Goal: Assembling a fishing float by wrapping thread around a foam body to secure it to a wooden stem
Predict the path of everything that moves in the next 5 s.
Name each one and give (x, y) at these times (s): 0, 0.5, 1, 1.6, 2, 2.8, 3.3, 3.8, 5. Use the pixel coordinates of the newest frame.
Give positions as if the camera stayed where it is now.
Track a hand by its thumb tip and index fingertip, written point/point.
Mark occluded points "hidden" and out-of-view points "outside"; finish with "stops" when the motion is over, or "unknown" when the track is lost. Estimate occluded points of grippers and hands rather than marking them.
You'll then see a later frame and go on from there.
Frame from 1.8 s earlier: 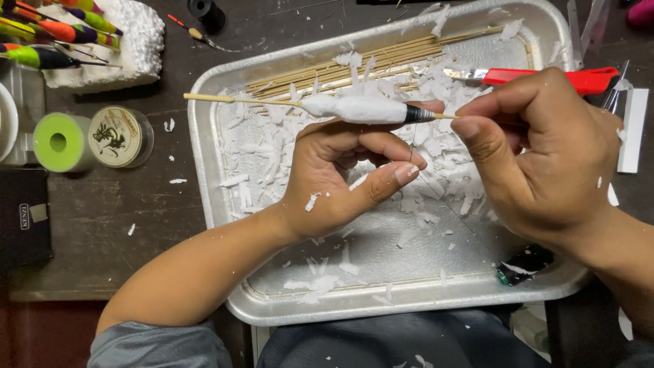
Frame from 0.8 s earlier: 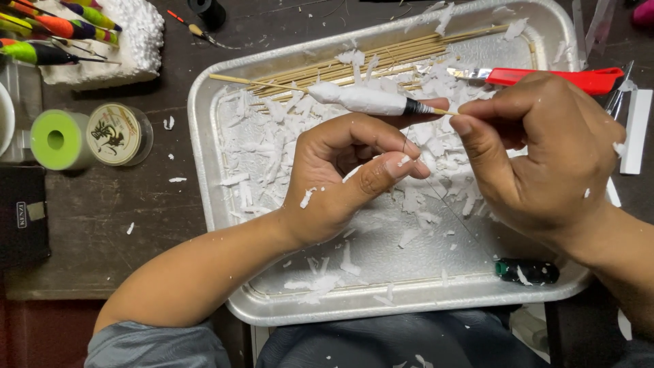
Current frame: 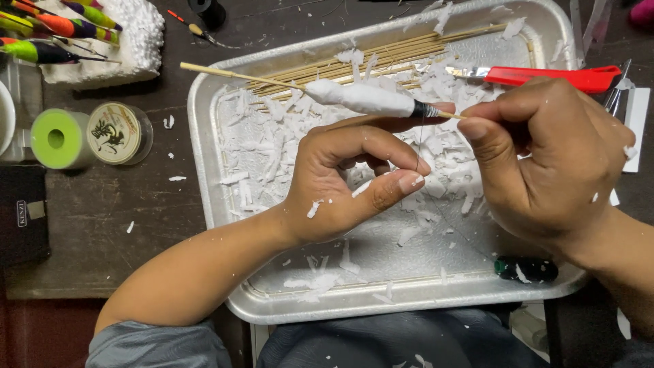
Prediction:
white foam float on wooden stem: (362, 98) (364, 104) (363, 105) (364, 103) (365, 103) (364, 111) (359, 116) (363, 109) (368, 104)
left hand: (419, 180)/(417, 173) (419, 182)/(418, 175) (413, 176)/(416, 168) (413, 176)/(411, 170) (415, 178)/(418, 175) (428, 180)/(424, 180) (430, 190)/(428, 186) (431, 189)/(429, 185) (426, 193)/(424, 190)
right hand: (472, 115)/(485, 115) (481, 114)/(479, 124) (472, 112)/(480, 118) (481, 109)/(479, 121) (486, 115)/(472, 133) (477, 114)/(473, 129) (465, 122)/(473, 122) (474, 116)/(477, 116) (487, 101)/(480, 119)

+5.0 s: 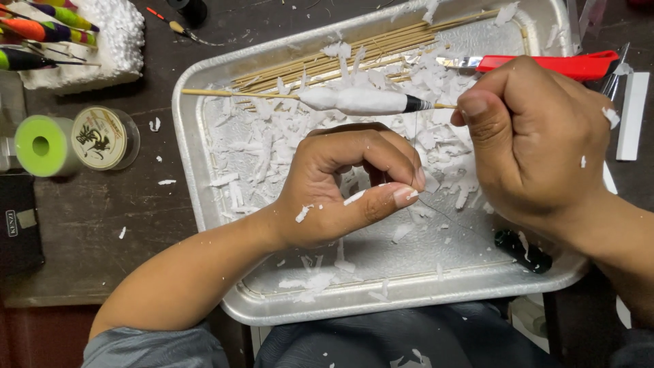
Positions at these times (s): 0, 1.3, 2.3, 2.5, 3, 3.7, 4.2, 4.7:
white foam float on wooden stem: (355, 100) (350, 109) (349, 86) (349, 84) (357, 80) (357, 89) (352, 107) (345, 122)
left hand: (413, 195)/(412, 191) (390, 132)/(405, 104) (402, 150)/(414, 136) (401, 149)/(412, 136) (404, 156)/(419, 143) (401, 151)/(412, 138) (401, 150)/(407, 125) (404, 153)/(406, 125)
right hand: (477, 94)/(472, 111) (462, 100)/(453, 133) (456, 108)/(462, 115) (455, 107)/(463, 114) (469, 99)/(462, 118) (470, 100)/(456, 144) (460, 111)/(452, 165) (450, 122)/(443, 173)

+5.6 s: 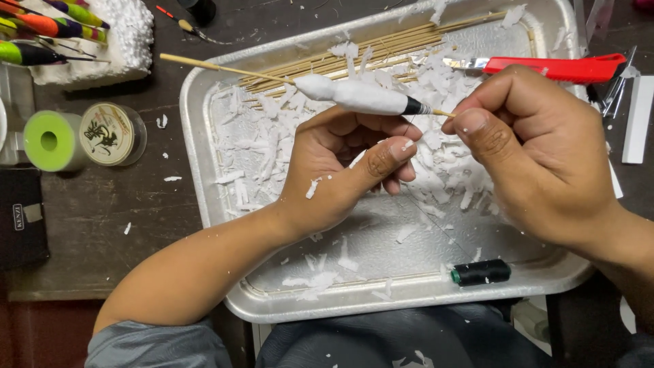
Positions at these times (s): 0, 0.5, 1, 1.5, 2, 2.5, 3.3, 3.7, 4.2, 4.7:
white foam float on wooden stem: (353, 94) (352, 92) (355, 94) (356, 97) (350, 126) (347, 117) (344, 103) (351, 80) (347, 80) (343, 85)
black thread spool with green core: (480, 273) (469, 266) (467, 263) (464, 261) (468, 264) stops
left hand: (408, 146)/(411, 133) (409, 147)/(410, 138) (407, 150)/(407, 141) (410, 152)/(415, 135) (409, 157)/(416, 123) (413, 153)/(414, 131) (412, 138)/(400, 98) (406, 127)/(405, 115) (403, 126)/(410, 118) (404, 130)/(406, 125)
right hand: (465, 110)/(457, 125) (471, 107)/(457, 136) (472, 102)/(457, 142) (472, 107)/(460, 158) (454, 127)/(455, 183) (447, 145)/(446, 148) (454, 127)/(450, 121) (465, 101)/(467, 98) (463, 103)/(461, 105) (456, 103)/(458, 105)

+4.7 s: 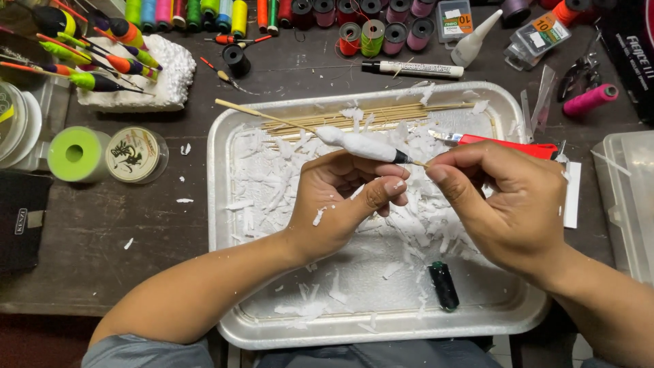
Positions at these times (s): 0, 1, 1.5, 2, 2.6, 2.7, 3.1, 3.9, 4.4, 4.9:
white foam float on wooden stem: (357, 144) (363, 134) (369, 129) (360, 146) (361, 132) (361, 133) (363, 134) (362, 132) (359, 142) (350, 149)
left hand: (400, 182)/(400, 178) (397, 177)/(402, 172) (399, 179)/(397, 171) (401, 185)/(402, 167) (397, 177)/(400, 158) (397, 178)/(400, 159) (398, 181)/(401, 159) (395, 180)/(398, 173) (398, 182)/(391, 171) (398, 186)/(391, 173)
right hand: (436, 167)/(437, 168) (446, 163)/(435, 177) (445, 166)/(432, 191) (436, 177)/(426, 213) (430, 178)/(430, 186) (430, 179)/(428, 187) (436, 174)/(424, 191) (436, 169)/(422, 192) (437, 170)/(424, 205) (423, 187)/(422, 188)

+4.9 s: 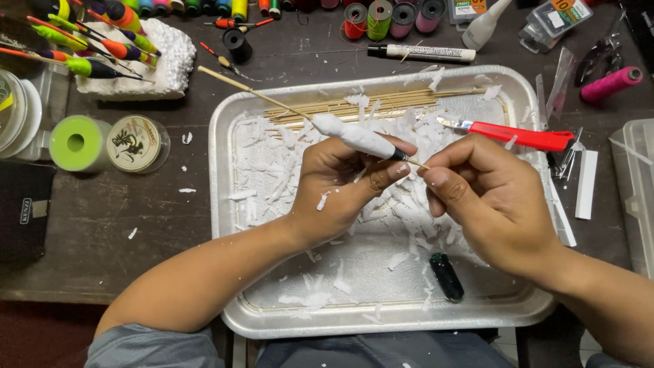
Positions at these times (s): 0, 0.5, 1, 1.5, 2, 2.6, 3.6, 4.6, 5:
white foam float on wooden stem: (355, 136) (360, 126) (362, 125) (356, 136) (353, 138) (349, 144) (353, 143) (348, 147) (353, 148)
black thread spool with green core: (446, 277) (446, 277) (446, 277) (446, 277) (446, 277) (446, 277) (446, 277) (446, 277) (453, 241)
left hand: (404, 175)/(397, 160) (406, 173)/(410, 153) (407, 172)/(415, 150) (405, 177)/(410, 159) (404, 173)/(407, 159) (405, 171)/(406, 159) (404, 172)/(401, 171) (404, 169)/(411, 156) (407, 174)/(416, 153)
right hand: (430, 175)/(429, 176) (442, 163)/(428, 183) (445, 161)/(431, 191) (437, 172)/(424, 179) (438, 168)/(428, 187) (432, 170)/(427, 168) (448, 163)/(439, 169) (432, 171)/(430, 161) (449, 163)/(439, 169)

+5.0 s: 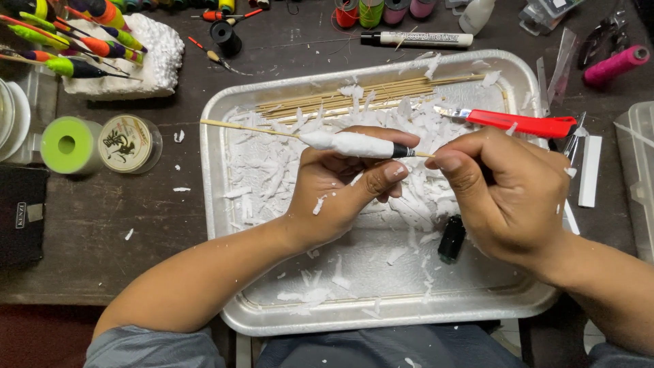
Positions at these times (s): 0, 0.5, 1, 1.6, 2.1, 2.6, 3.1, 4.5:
white foam float on wooden stem: (347, 143) (351, 137) (351, 138) (346, 145) (351, 142) (352, 141) (353, 135) (360, 133)
black thread spool with green core: (452, 239) (449, 237) (450, 233) (449, 232) (449, 250) (450, 257) (454, 268) (454, 268)
left hand: (403, 169)/(413, 146) (405, 173)/(406, 167) (408, 179)/(404, 151) (405, 167)/(407, 152) (403, 175)/(407, 170) (404, 175)/(403, 169) (403, 179)/(414, 167) (400, 174)/(404, 154)
right hand: (447, 155)/(438, 162) (448, 154)/(437, 165) (449, 151)/(434, 183) (437, 159)/(435, 160) (445, 155)/(437, 164) (448, 154)/(435, 177) (448, 154)/(440, 162) (451, 147)/(437, 181)

